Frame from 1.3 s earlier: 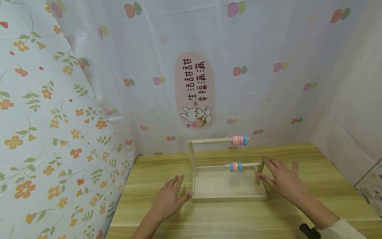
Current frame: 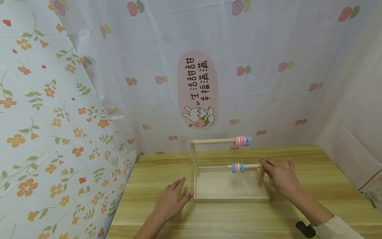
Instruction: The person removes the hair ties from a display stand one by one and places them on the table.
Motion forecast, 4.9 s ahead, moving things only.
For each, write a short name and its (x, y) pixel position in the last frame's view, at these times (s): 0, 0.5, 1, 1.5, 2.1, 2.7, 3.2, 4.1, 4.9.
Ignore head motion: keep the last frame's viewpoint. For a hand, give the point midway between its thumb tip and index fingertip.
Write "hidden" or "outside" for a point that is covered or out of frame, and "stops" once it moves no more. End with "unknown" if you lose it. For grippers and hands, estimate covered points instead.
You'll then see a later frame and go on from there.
left hand: (191, 186) (196, 183) (205, 181) (212, 179) (217, 176) (223, 171) (228, 170) (234, 168) (237, 169)

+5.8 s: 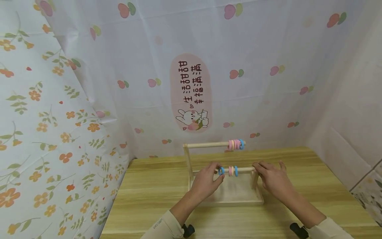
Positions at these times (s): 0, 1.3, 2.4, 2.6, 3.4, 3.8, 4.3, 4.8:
blue hair tie: (221, 171) (209, 177) (198, 190) (196, 193) (192, 209) (190, 217) (187, 223) (186, 225)
left hand: (225, 172) (214, 176) (202, 191) (200, 195) (195, 211) (194, 219) (191, 225) (190, 227)

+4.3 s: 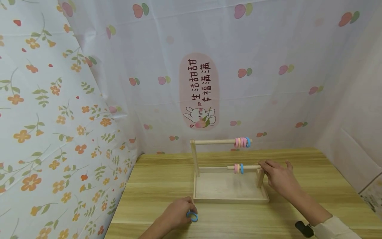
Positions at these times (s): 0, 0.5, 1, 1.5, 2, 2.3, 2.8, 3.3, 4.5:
left hand: (196, 220) (195, 221) (196, 223) (202, 218) (206, 204) (208, 196) (213, 186) (217, 180) (227, 170)

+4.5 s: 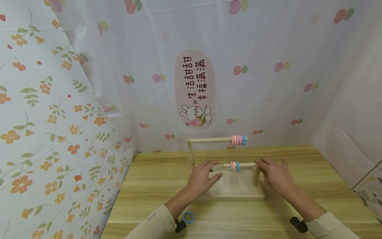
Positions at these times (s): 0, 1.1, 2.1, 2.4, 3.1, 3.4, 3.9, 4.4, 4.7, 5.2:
pink hair tie: (232, 166) (232, 166) (232, 166) (231, 166) (225, 166) (223, 166) (216, 168) (212, 172) (209, 177) (207, 183)
left hand: (223, 168) (230, 166) (235, 166) (234, 166) (229, 166) (227, 167) (220, 168) (215, 173) (214, 179) (211, 185)

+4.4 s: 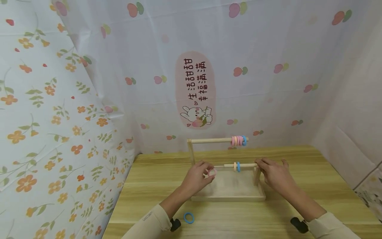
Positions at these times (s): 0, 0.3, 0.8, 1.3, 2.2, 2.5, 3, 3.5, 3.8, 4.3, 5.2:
pink hair tie: (213, 173) (210, 178) (208, 183) (209, 195) (210, 213) stops
left hand: (216, 174) (215, 179) (212, 185) (213, 195) (215, 214) (214, 215) (214, 217) (214, 217) (213, 218) (217, 212) (219, 188)

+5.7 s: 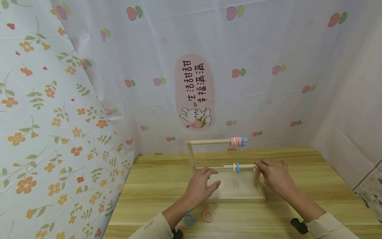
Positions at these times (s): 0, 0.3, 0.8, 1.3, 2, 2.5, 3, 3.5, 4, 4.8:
cream hair tie: (234, 167) (234, 167) (234, 167) (234, 167) (234, 167) (234, 167) (231, 167) (226, 167) (222, 167) (216, 172)
left hand: (222, 178) (223, 174) (226, 171) (232, 169) (238, 168) (237, 168) (235, 167) (231, 167) (227, 167) (221, 172)

